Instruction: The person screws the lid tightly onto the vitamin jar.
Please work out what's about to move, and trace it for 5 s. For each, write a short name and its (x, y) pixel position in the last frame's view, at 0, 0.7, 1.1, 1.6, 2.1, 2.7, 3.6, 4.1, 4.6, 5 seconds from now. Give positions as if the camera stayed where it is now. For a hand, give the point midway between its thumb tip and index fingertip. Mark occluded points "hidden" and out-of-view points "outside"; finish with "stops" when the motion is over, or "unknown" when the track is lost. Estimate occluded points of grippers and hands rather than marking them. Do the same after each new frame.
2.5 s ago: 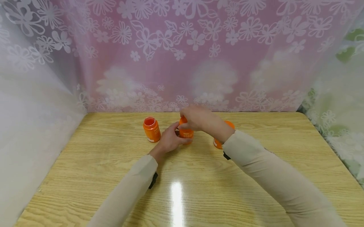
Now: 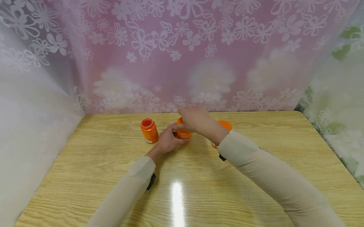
left hand: (191, 133) (191, 133) (191, 133) (190, 133) (191, 133) (191, 133) (189, 132) (186, 126) (165, 117) (150, 125)
right hand: (181, 122) (183, 128) (182, 126) (184, 130) (184, 129) (183, 128) (180, 124) (181, 117) (179, 123) (168, 138)

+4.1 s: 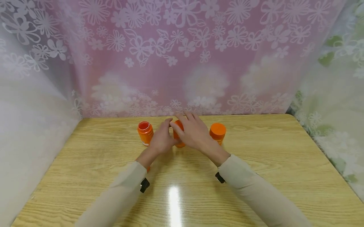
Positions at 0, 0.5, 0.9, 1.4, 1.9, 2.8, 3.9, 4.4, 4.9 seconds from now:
orange screw lid: (148, 169) (148, 169) (148, 169) (148, 169) (148, 169) (148, 169) (137, 168) stops
left hand: (182, 128) (161, 120) (147, 128) (148, 135) (147, 134) (153, 132) stops
right hand: (177, 120) (175, 126) (164, 140) (154, 159) unknown

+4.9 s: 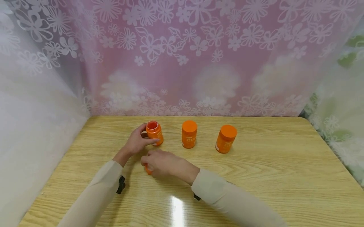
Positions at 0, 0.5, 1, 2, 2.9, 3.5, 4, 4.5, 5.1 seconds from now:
orange screw lid: (148, 168) (149, 158) (148, 146) (144, 117) (149, 118) (152, 123) stops
right hand: (151, 168) (152, 159) (150, 149) (144, 116) (152, 121) (155, 126) (154, 127) (151, 123) (151, 128)

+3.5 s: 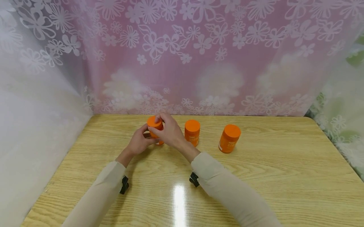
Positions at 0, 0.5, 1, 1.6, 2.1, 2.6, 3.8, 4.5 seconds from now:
right hand: (157, 126) (157, 126) (153, 122) (153, 127) (151, 121) (151, 128) stops

